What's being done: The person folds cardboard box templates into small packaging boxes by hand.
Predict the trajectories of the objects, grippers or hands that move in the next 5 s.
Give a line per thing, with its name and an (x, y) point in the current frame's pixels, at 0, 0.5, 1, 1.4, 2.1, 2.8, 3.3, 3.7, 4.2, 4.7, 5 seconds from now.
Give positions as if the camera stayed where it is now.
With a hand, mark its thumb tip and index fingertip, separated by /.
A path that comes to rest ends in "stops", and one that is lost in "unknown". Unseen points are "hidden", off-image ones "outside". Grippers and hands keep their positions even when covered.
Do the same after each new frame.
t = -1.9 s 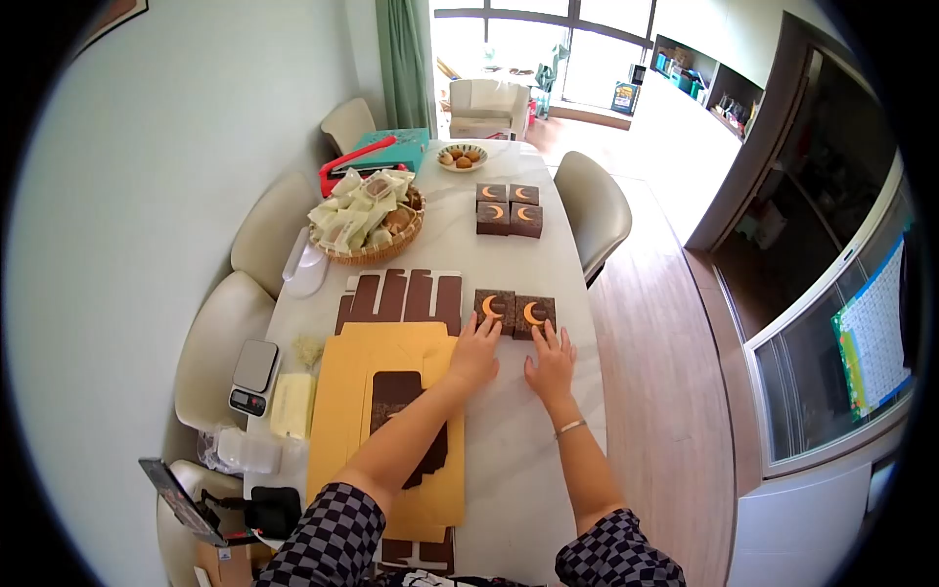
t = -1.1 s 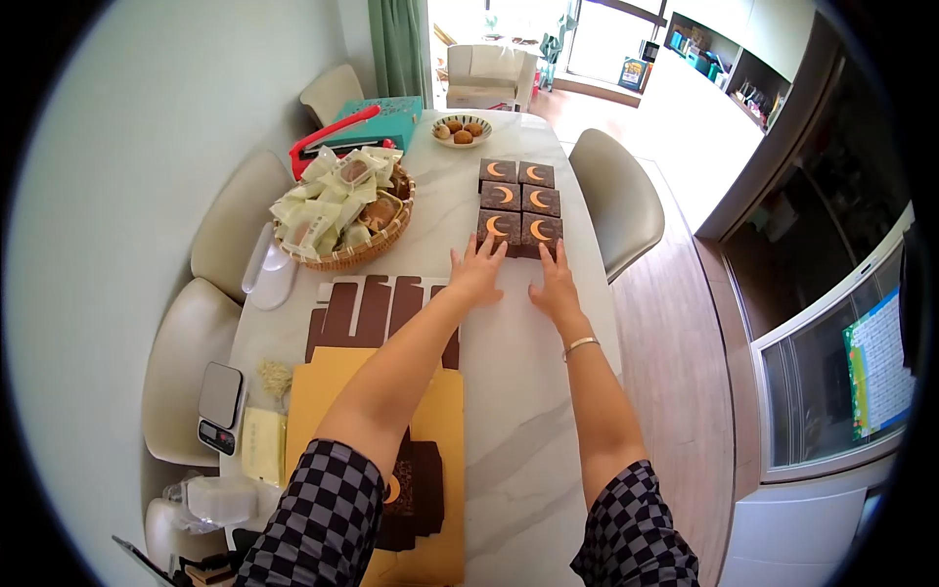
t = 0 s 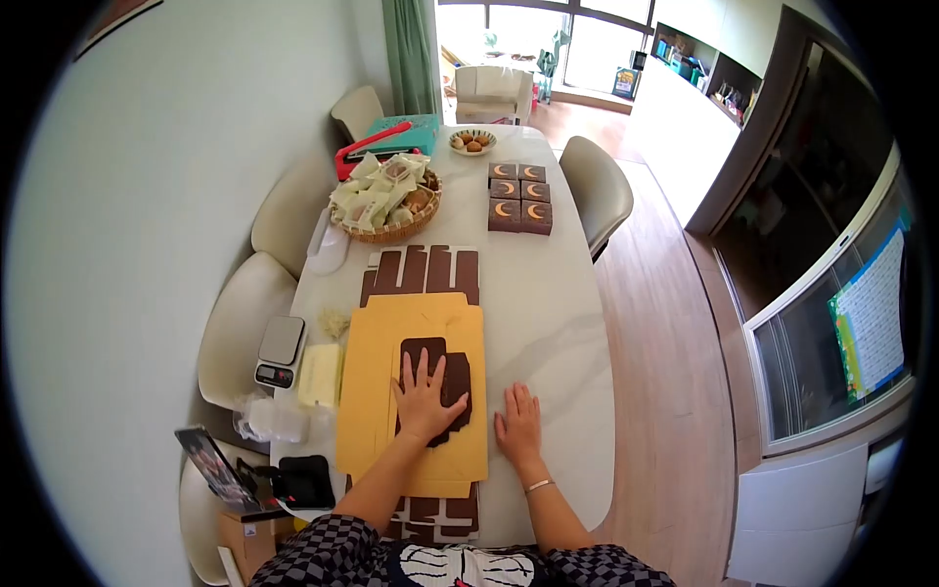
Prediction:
brown cardboard box template: (434, 389) (434, 389) (434, 389) (434, 387) (439, 386) (442, 381) (455, 371) (472, 393) (447, 396) (459, 425) (451, 429)
left hand: (463, 400)/(441, 358) (473, 407)/(440, 358) (469, 401)/(420, 360) (416, 397)/(393, 374) (429, 406)/(407, 377) (429, 405)/(410, 383) (425, 386)/(421, 375) (452, 403)/(448, 396) (476, 398)/(445, 359) (458, 402)/(464, 398) (445, 401)/(460, 401)
right hand: (498, 415)/(509, 390) (500, 416)/(509, 393) (500, 413)/(508, 392) (502, 410)/(508, 393) (460, 389)/(481, 387) (474, 385)/(480, 387) (494, 376)/(496, 376) (502, 410)/(498, 405) (468, 431)/(467, 412) (467, 438)/(469, 416) (463, 445)/(463, 424)

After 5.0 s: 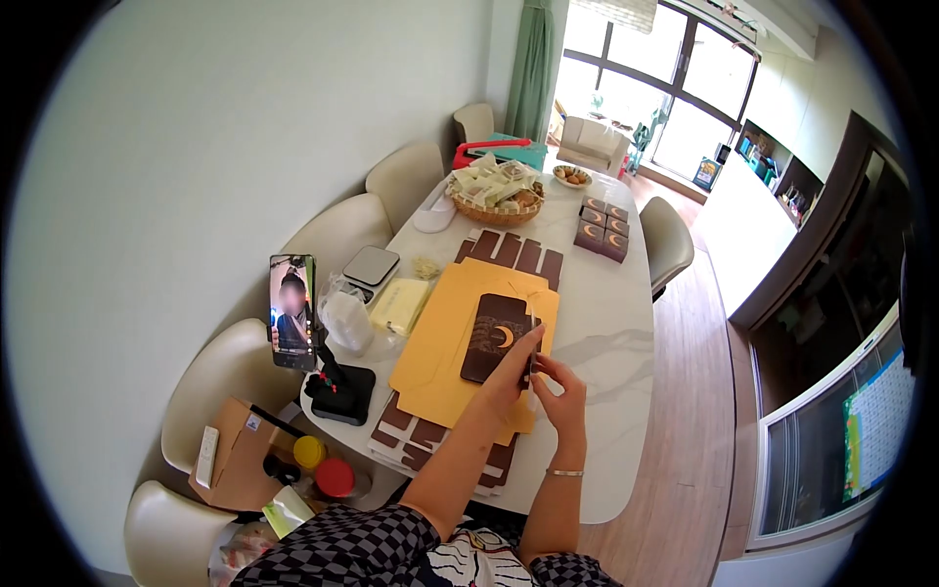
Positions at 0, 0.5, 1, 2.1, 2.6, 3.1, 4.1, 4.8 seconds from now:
brown cardboard box template: (530, 357) (533, 352) (541, 359) (558, 383) (550, 378) (556, 376) (561, 372) (558, 353)
left hand: (535, 326)/(541, 339) (534, 326)/(547, 340) (527, 331)/(550, 343) (571, 376)/(570, 372) (557, 370)/(559, 370) (559, 375)/(561, 368) (541, 367)/(543, 366) (536, 351)/(538, 349)
right hand: (533, 377)/(540, 357) (537, 376)/(545, 361) (544, 382)/(552, 364) (587, 399)/(596, 372) (574, 394)/(583, 371) (585, 395)/(592, 369) (591, 378)/(587, 382) (582, 368)/(572, 366)

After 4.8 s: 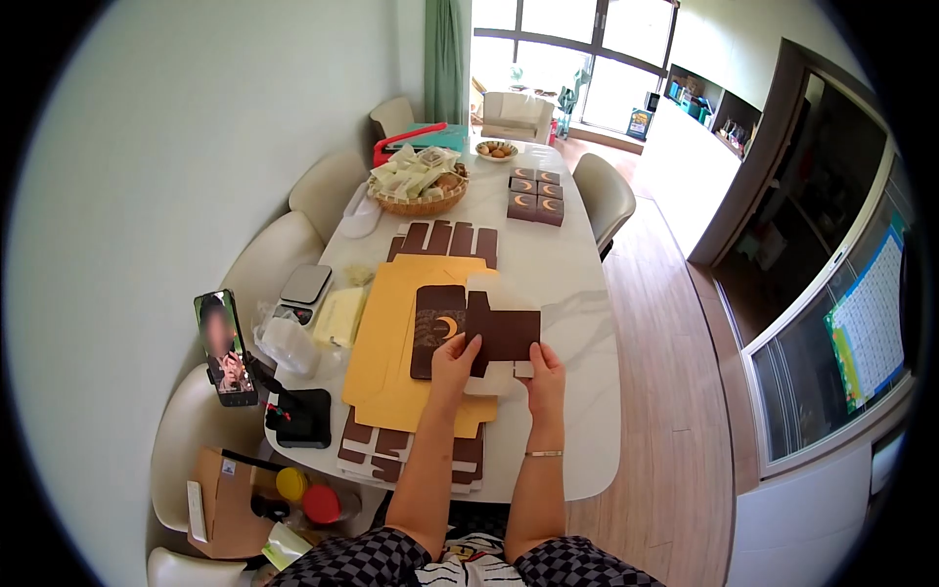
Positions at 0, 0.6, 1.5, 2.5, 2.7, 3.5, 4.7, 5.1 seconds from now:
brown cardboard box template: (503, 333) (510, 345) (512, 345) (508, 338) (509, 335) (511, 338) (525, 363) (542, 340)
left hand: (479, 336)/(482, 334) (490, 336)/(492, 330) (512, 350)/(499, 329) (512, 355)/(493, 322) (511, 354)/(495, 325) (510, 359)/(503, 336) (512, 355)/(508, 326) (524, 362)/(498, 318)
right hand: (533, 344)/(522, 343) (539, 348)/(528, 345) (541, 345)/(538, 327) (519, 341)/(519, 342) (520, 338)/(518, 349) (524, 344)/(527, 342) (549, 346)/(553, 334) (560, 341)/(577, 329)

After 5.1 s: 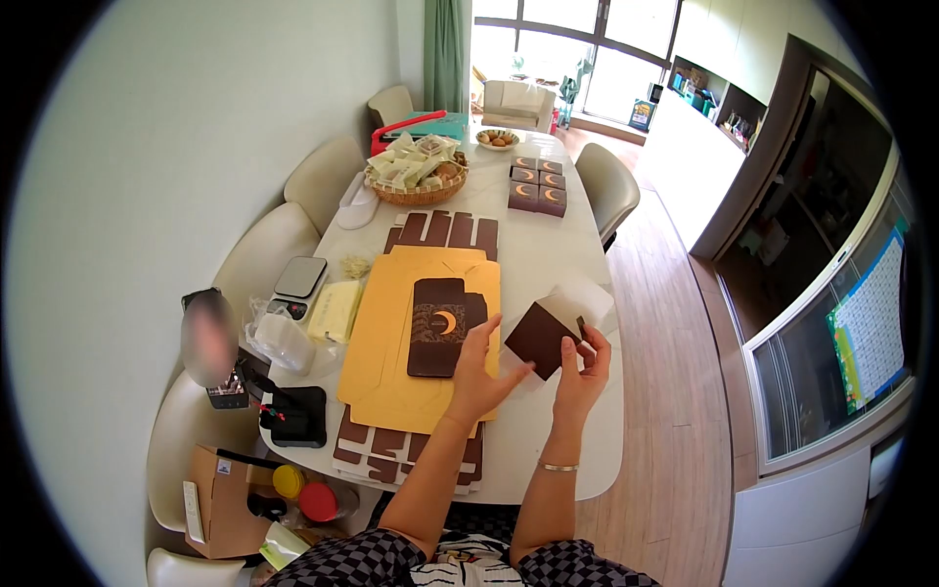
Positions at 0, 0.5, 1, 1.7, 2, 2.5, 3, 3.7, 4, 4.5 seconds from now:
brown cardboard box template: (544, 339) (527, 336) (528, 339) (526, 371) (526, 374) (531, 372) (520, 372) (515, 377) (517, 384) (518, 407)
left hand: (526, 362)/(498, 315) (535, 374)/(498, 312) (528, 372)/(501, 316) (515, 363)/(511, 335) (514, 366)/(512, 341) (524, 356)/(521, 341) (508, 351)/(506, 338) (508, 354)/(506, 341) (506, 352)/(500, 336) (515, 357)/(518, 350)
right hand: (563, 340)/(582, 328) (538, 344)/(553, 334) (538, 348)/(548, 338) (554, 349)/(551, 338) (558, 349)/(553, 345) (559, 341)/(555, 347) (542, 342)/(542, 346) (541, 346)/(547, 348) (539, 351)/(536, 356) (541, 360)/(539, 355)

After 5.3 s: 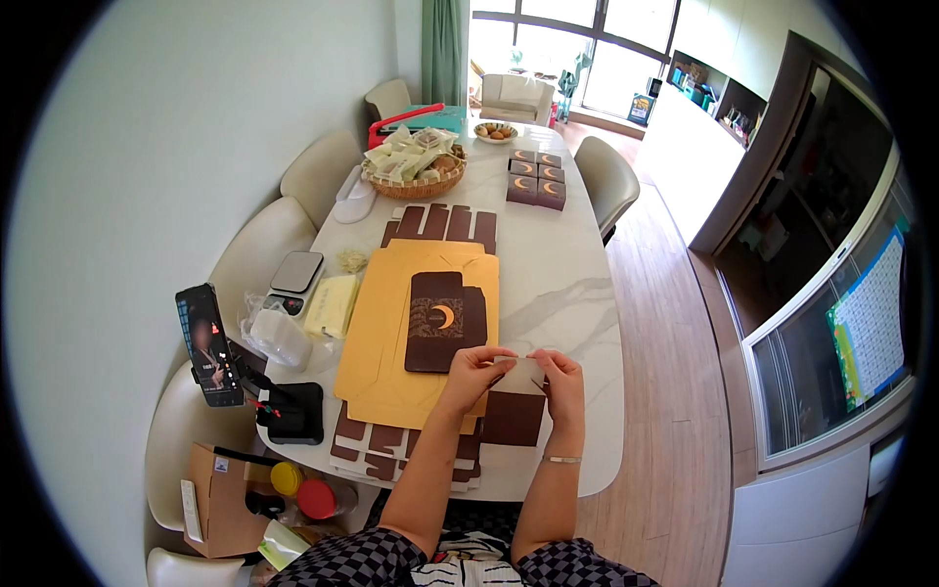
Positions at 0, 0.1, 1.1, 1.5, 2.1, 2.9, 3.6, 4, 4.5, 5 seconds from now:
brown cardboard box template: (514, 408) (512, 406) (527, 382) (533, 354) (539, 354) (542, 337) (536, 343) (535, 345) (533, 345) (545, 355)
left hand: (511, 363)/(515, 354) (510, 363)/(512, 354) (513, 348)/(500, 321) (549, 385)/(505, 314) (547, 383)/(518, 329) (555, 364)/(522, 312) (547, 368)/(509, 302) (544, 369)/(507, 302) (549, 366)/(513, 301) (558, 382)/(526, 315)
right hand: (535, 357)/(531, 355) (532, 356)/(528, 355) (557, 341)/(563, 332) (560, 316)/(572, 311) (566, 334)/(576, 321) (565, 325)/(560, 317) (555, 339)/(554, 330) (554, 341)/(554, 333) (549, 342)/(550, 330) (556, 343)/(562, 326)

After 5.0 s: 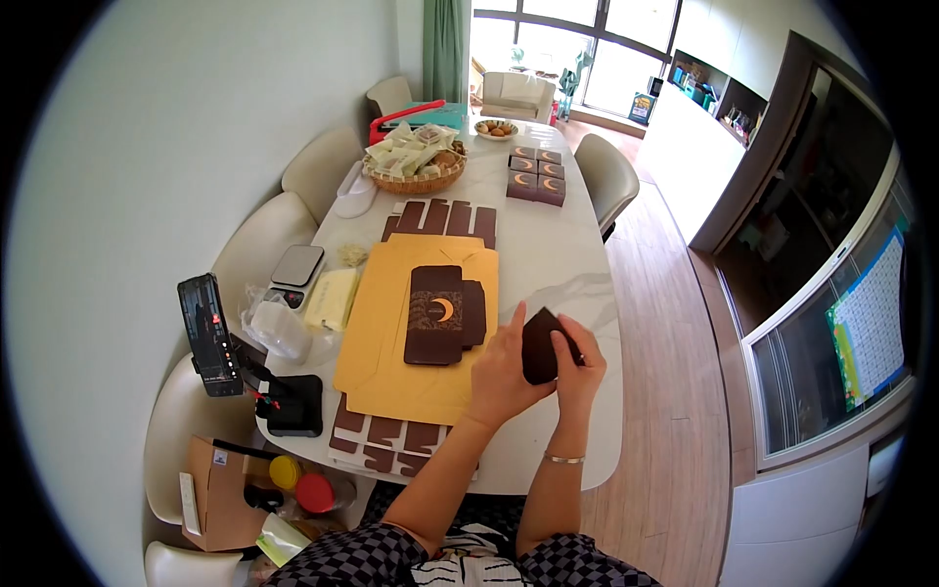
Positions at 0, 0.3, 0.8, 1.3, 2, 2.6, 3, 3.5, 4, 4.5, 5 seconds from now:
brown cardboard box template: (544, 346) (545, 347) (517, 345) (538, 335) (515, 351) (517, 346) (492, 345) (498, 355) (507, 361) stops
left hand: (557, 373)/(525, 306) (549, 379)/(524, 317) (517, 375)/(497, 314) (540, 359)/(529, 307) (516, 377)/(512, 318) (519, 374)/(507, 315) (507, 370)/(480, 314) (500, 379)/(496, 322) (507, 384)/(504, 329) (515, 378)/(500, 322) (522, 379)/(505, 327)
right hand: (555, 335)/(561, 318) (562, 331)/(566, 317) (533, 327)/(535, 317) (557, 319)/(557, 301) (542, 320)/(530, 303) (539, 321)/(531, 309) (507, 326)/(505, 309) (514, 323)/(514, 307) (525, 329)/(519, 322) (519, 330)/(523, 308) (518, 333)/(519, 316)

